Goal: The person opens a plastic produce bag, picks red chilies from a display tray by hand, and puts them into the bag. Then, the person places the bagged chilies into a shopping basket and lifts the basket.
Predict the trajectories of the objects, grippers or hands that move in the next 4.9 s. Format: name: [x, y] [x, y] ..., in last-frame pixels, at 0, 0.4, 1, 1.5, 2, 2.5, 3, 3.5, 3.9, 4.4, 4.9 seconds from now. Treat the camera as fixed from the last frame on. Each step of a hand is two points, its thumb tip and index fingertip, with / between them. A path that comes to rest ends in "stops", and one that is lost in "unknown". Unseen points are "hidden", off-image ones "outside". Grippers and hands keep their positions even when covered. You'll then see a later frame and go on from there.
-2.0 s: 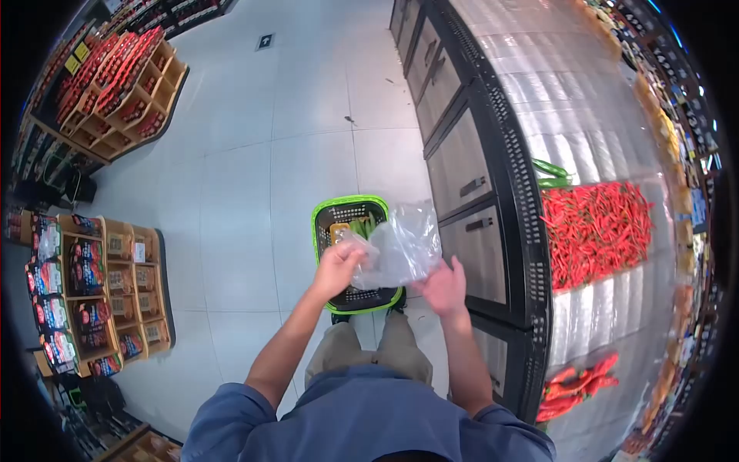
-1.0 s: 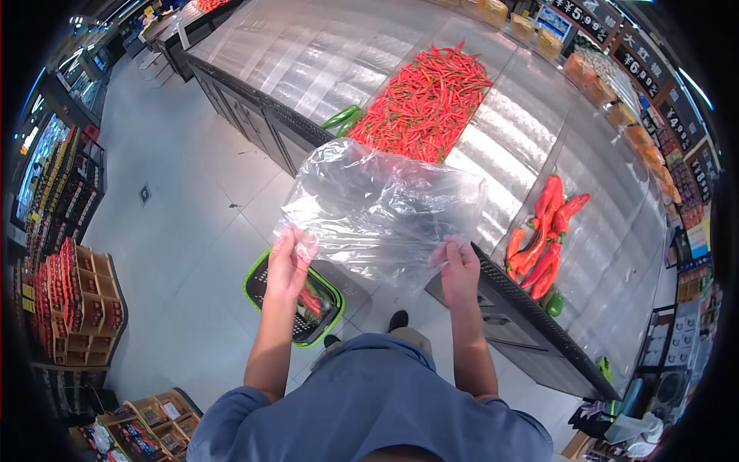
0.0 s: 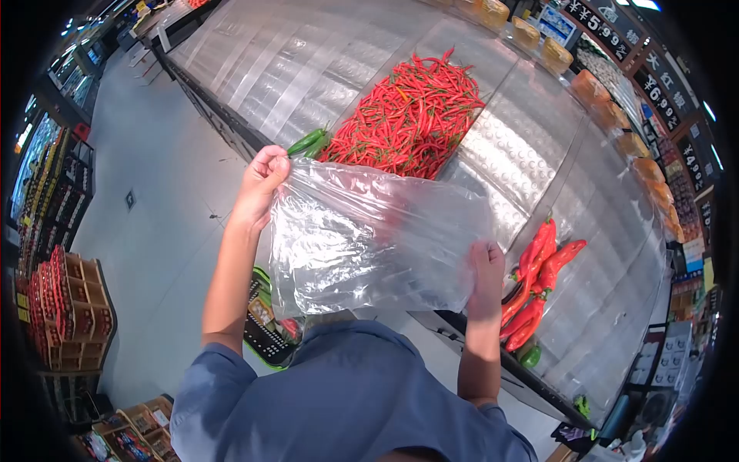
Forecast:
clear plastic produce bag: [375, 240] [319, 142] [284, 120] [312, 139] [282, 88] [272, 96] [298, 117] [312, 103] [302, 115] [294, 121] [295, 128]
left hand: [286, 160]/[287, 152] [281, 109]/[282, 101] [293, 125]/[294, 115] [271, 128]/[268, 128] [256, 85]/[263, 76] [274, 65]/[281, 69] [281, 100]/[283, 97] [294, 109]/[302, 96] [296, 102]/[299, 84] [284, 108]/[284, 88] [283, 111]/[283, 98]
right hand: [477, 242]/[472, 242] [375, 150]/[369, 150] [294, 166]/[303, 153] [371, 120]/[366, 119] [330, 119]/[331, 98] [250, 126]/[254, 129] [320, 114]/[322, 119] [346, 97]/[350, 85] [301, 144]/[300, 116] [410, 109]/[422, 109] [430, 111]/[432, 105]

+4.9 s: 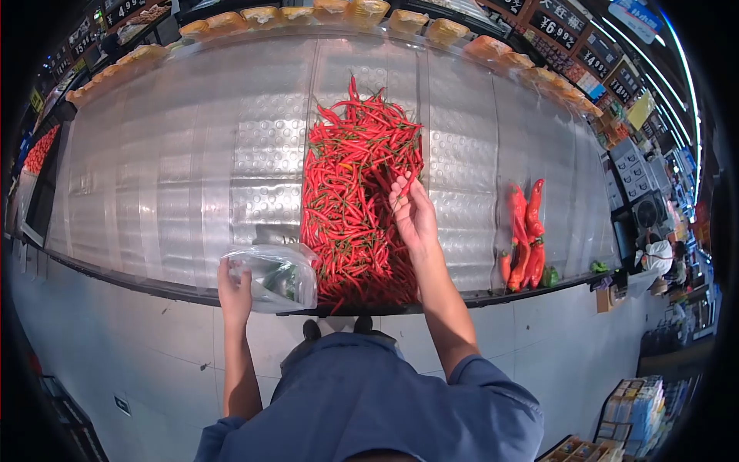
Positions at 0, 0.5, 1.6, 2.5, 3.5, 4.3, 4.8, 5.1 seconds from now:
handful of small red chilies: [406, 186] hidden [419, 199] [425, 208] hidden [429, 200] [409, 185] [399, 177]
left hand: [246, 271]/[229, 255] [248, 269]/[233, 254] [253, 269]/[241, 257] [250, 275]/[241, 265] [251, 269]/[244, 260] [256, 266]/[251, 259] [254, 266]/[250, 259] [251, 270]/[247, 264]
right hand: [415, 185]/[411, 175] [383, 180]/[391, 173] [424, 196]/[413, 183] [432, 195]/[413, 187] [387, 180]/[394, 172] [440, 184]/[428, 184] [381, 183]/[387, 179] [393, 175]/[395, 175]

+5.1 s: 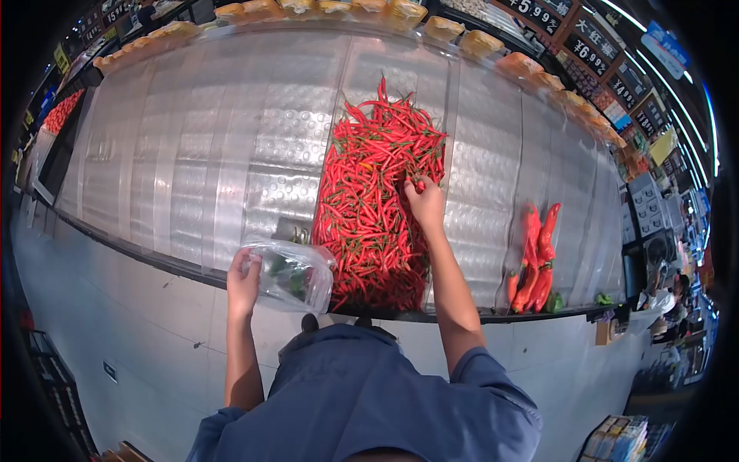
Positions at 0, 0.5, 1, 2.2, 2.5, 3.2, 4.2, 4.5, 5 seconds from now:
clear plastic produce bag: [289, 276] [296, 276] [295, 277] [288, 280] [291, 279] [287, 282] [285, 278] [286, 276] [267, 272]
handful of small red chilies: [418, 184] [434, 207] [425, 168] [413, 176] [415, 201] hidden [312, 253] [272, 275] [271, 267]
left hand: [258, 256]/[256, 250] [267, 254]/[265, 248] [264, 258]/[262, 251] [255, 264]/[253, 257] [262, 261]/[260, 255] [256, 263]/[255, 256] [266, 260]/[260, 248] [257, 276]/[253, 254] [234, 265]/[233, 242]
right hand: [413, 180]/[415, 181] [440, 192]/[433, 188] [418, 165]/[417, 162] [400, 171]/[399, 167] [425, 182]/[409, 182] [368, 175]/[375, 165] [300, 252]/[300, 247] [279, 277]/[277, 263] [280, 273]/[278, 265]

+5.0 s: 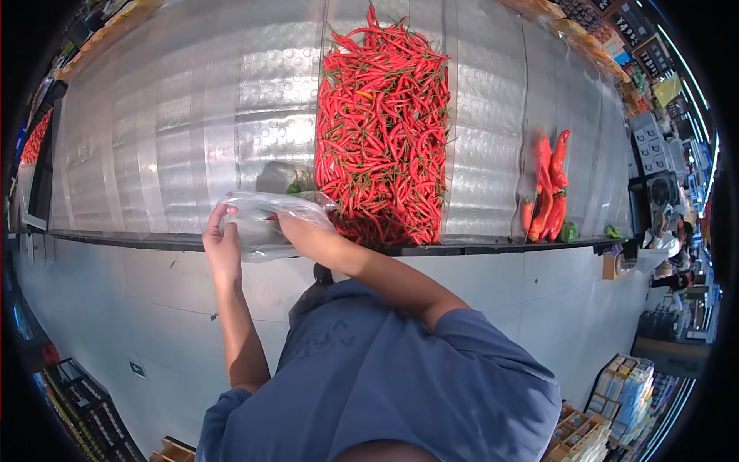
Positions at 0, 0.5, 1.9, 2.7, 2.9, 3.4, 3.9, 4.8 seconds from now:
clear plastic produce bag: [271, 225] [281, 227] [288, 227] [285, 223] [283, 222] [280, 224] [287, 223] [294, 224]
handful of small red chilies: [275, 218] [286, 226] [291, 226] [287, 225] [283, 225] [283, 228] [290, 226] [295, 226]
single small red chili: hidden hidden [441, 187] [397, 186] hidden hidden hidden hidden
left hand: [235, 224]/[229, 200] [247, 207]/[248, 197] [256, 207]/[253, 194] [253, 201]/[251, 188] [253, 203]/[251, 190] [251, 206]/[251, 194] [259, 200]/[259, 189] [266, 197]/[268, 191]
right hand: [286, 223]/[283, 215] [406, 196]/[398, 182] [458, 170]/[446, 162] [403, 183]/[393, 180] [370, 183]/[362, 173] [330, 192]/[326, 179] [412, 173]/[423, 164] [439, 175]/[441, 169]

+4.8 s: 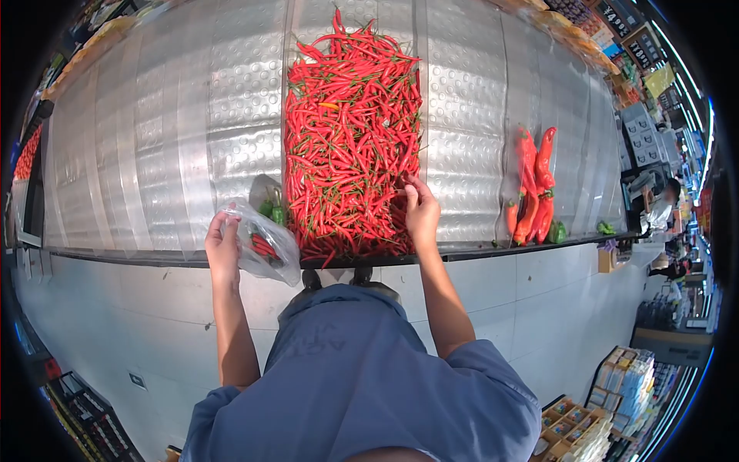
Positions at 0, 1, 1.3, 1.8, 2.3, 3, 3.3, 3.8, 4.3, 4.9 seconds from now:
handful of small red chilies: hidden [405, 202] [396, 201] [419, 196] [425, 209] [419, 202] [416, 199] [411, 194] [427, 211] hidden
right hand: [410, 185]/[412, 178] [390, 195]/[395, 194] [382, 194]/[391, 197] [434, 188]/[423, 181] [432, 192]/[420, 192] [377, 201]/[390, 205] [375, 200]/[385, 200] [428, 185]/[427, 196] [445, 187]/[432, 187] [368, 220]/[376, 213]

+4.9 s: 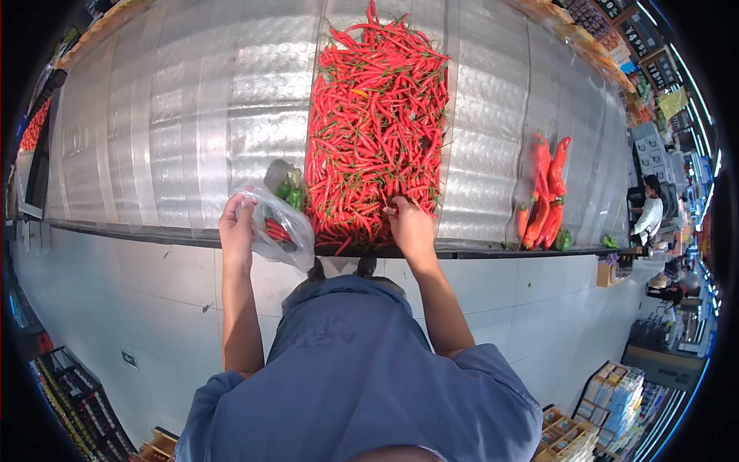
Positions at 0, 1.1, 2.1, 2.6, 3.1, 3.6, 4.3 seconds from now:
handful of small red chilies: hidden [417, 189] [429, 216] [421, 204] hidden hidden [429, 174]
right hand: [389, 210]/[398, 204] [427, 188]/[411, 193] [433, 203]/[421, 198] [411, 195]/[406, 190] [331, 173]/[340, 167] [414, 182]/[412, 169] [409, 173]/[413, 164]

